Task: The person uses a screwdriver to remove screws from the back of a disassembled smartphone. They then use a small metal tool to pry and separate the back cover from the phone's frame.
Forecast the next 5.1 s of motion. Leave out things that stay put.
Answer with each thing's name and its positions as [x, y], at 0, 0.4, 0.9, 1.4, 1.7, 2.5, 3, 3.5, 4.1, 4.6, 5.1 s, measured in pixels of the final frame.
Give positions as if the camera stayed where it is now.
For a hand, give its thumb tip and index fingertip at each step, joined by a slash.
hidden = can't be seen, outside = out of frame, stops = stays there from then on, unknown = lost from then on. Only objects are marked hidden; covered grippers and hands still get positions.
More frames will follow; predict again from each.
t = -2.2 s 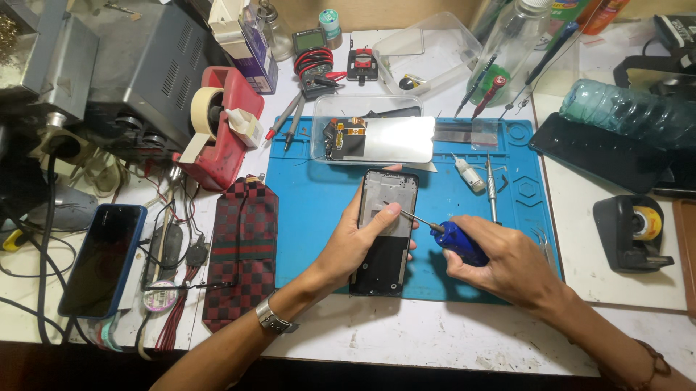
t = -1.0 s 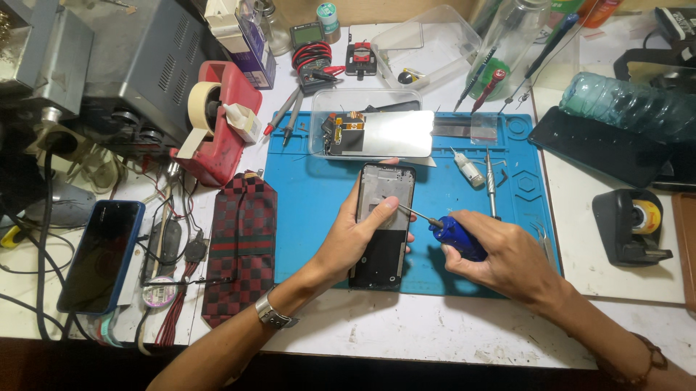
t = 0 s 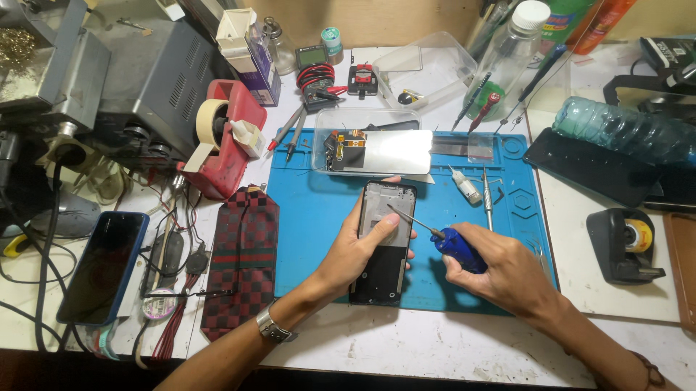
blue electric screwdriver tool: [458, 249] [457, 250] [458, 250] [457, 250] [457, 250] [453, 252] [452, 253] [453, 253] [468, 238] [462, 245] [462, 245]
right hand: [445, 261]/[447, 238] [442, 267]/[448, 238] [447, 262]/[448, 238] [445, 261]/[446, 237] [444, 260]/[446, 238] [441, 262]/[442, 240] [440, 263]/[441, 240] [440, 265]/[441, 239] [457, 249]/[458, 225] [450, 257]/[453, 232] [449, 255]/[452, 232]

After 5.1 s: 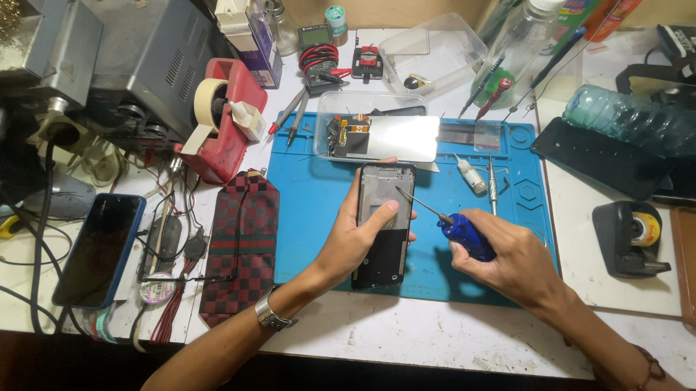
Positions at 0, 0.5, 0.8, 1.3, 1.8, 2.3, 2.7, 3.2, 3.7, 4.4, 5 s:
left hand: [395, 206]/[396, 161] [396, 207]/[397, 163] [394, 211]/[397, 170] [394, 209]/[396, 163] [393, 206]/[396, 164] [394, 207]/[396, 161] [393, 207]/[396, 163] [394, 207]/[396, 160] [394, 209]/[396, 160] [394, 209]/[395, 162] [388, 219]/[395, 161]

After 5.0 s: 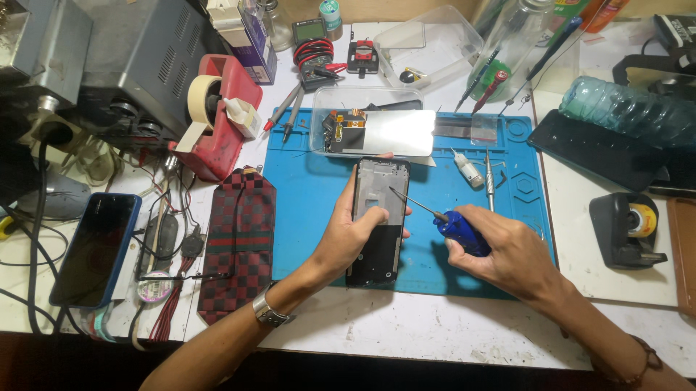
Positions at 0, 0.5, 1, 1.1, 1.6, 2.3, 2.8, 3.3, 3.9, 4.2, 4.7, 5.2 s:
blue electric screwdriver tool: [461, 232] [463, 231] [460, 233] [460, 233] [460, 233] [460, 232] [456, 237] [457, 236] [456, 237] [455, 237] [459, 232] [447, 243]
left hand: [385, 214]/[391, 156] [385, 214]/[393, 157] [388, 207]/[394, 161] [387, 204]/[395, 161] [389, 201]/[394, 160] [391, 200]/[397, 166] [395, 201]/[399, 164] [395, 195]/[400, 168] [395, 196]/[399, 176] [396, 199]/[400, 166] [392, 197]/[400, 166] [351, 176]/[394, 168]
right hand: [451, 242]/[452, 218] [451, 240]/[454, 217] [447, 243]/[450, 219] [447, 242]/[451, 217] [446, 244]/[450, 221] [447, 243]/[450, 219] [443, 246]/[445, 224] [445, 245]/[446, 223] [444, 246]/[445, 222] [442, 247]/[444, 223] [446, 245]/[452, 218] [433, 257]/[438, 230]

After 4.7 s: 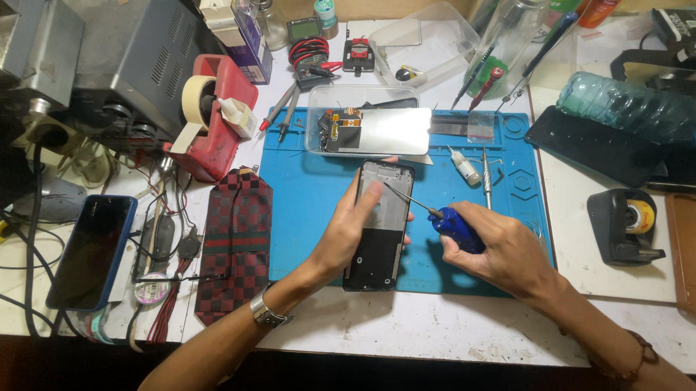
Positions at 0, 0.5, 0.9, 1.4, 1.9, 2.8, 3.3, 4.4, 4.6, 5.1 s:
black and grey phone frame: [378, 226] [368, 215] stops
blue electric screwdriver tool: [456, 229] [443, 241] stops
left hand: [386, 196]/[395, 164] [345, 175]/[389, 166] [347, 174]/[388, 164] [346, 175]/[392, 176] [348, 178]/[389, 171] [347, 174]/[392, 181] [347, 173]/[393, 179] [346, 175]/[389, 169] stops
right hand: [442, 242]/[448, 215] [430, 255]/[434, 227] [429, 254]/[434, 227] [429, 258]/[432, 231] stops

